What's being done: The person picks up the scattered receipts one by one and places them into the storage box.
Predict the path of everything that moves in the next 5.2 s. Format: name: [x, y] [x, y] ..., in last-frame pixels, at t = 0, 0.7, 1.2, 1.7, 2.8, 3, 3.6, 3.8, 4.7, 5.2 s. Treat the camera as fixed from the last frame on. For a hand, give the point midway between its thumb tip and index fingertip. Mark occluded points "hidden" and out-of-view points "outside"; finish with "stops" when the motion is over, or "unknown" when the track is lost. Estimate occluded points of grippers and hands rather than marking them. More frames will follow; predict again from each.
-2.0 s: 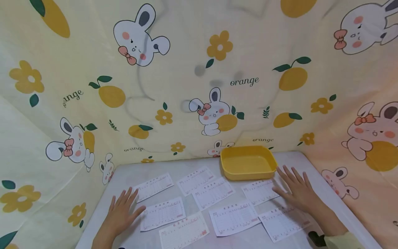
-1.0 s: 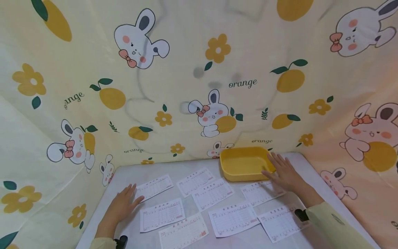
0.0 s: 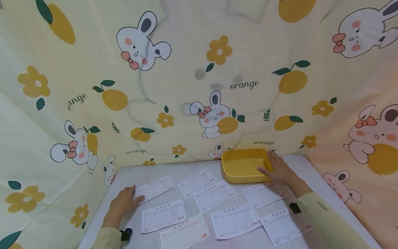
white paper receipt: [155, 189] [155, 189] [155, 187] [153, 188] [157, 181] [159, 180] [167, 176] [171, 175] [189, 174] [199, 172]
left hand: [143, 192] [143, 196] [144, 195] [139, 193] [143, 185] [144, 183] [153, 178] [156, 177] [174, 175] [184, 173]

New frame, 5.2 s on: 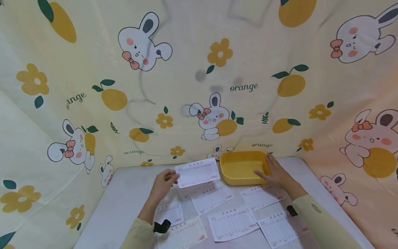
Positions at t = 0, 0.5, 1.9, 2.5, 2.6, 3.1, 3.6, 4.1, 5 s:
white paper receipt: [197, 173] [206, 173] [221, 169] [228, 169] [229, 170] [231, 170] [233, 170] [236, 170] [240, 170]
left hand: [182, 174] [190, 174] [207, 169] [215, 169] [216, 169] [220, 169] [223, 169] [226, 168] [231, 168]

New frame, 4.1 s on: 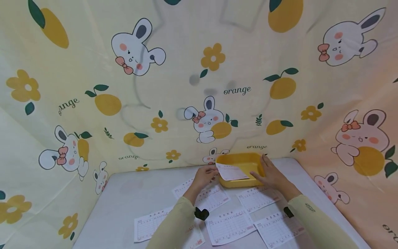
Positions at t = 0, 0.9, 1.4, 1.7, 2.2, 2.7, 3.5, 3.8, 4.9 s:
white paper receipt: [231, 172] [236, 172] [240, 174] stops
left hand: [221, 171] [226, 170] [224, 170] [221, 172] [215, 175] [201, 181] [180, 192] [170, 198] [147, 215]

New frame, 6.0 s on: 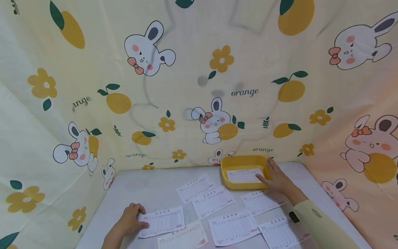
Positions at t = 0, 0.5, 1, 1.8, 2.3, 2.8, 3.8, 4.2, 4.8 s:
white paper receipt: [161, 222] [163, 222] [161, 219] [159, 212] [161, 208] [168, 201] [181, 192] [189, 188] [201, 184]
left hand: [151, 219] [151, 220] [149, 217] [146, 210] [147, 205] [151, 201] [163, 193] [171, 187] [183, 182]

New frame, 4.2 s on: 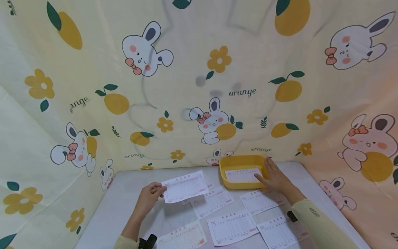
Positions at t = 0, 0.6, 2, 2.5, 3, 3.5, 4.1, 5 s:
white paper receipt: [185, 187] [197, 182] [217, 174] [220, 174] [222, 173] [226, 173] [231, 170] [238, 170]
left hand: [169, 187] [182, 182] [203, 174] [206, 173] [209, 171] [213, 171] [219, 170] [228, 171]

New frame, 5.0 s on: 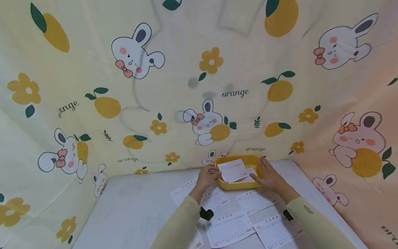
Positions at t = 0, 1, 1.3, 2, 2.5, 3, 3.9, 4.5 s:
left hand: [224, 172] [223, 173] [220, 174] [206, 179] [192, 183] [181, 189] [181, 195] [180, 196]

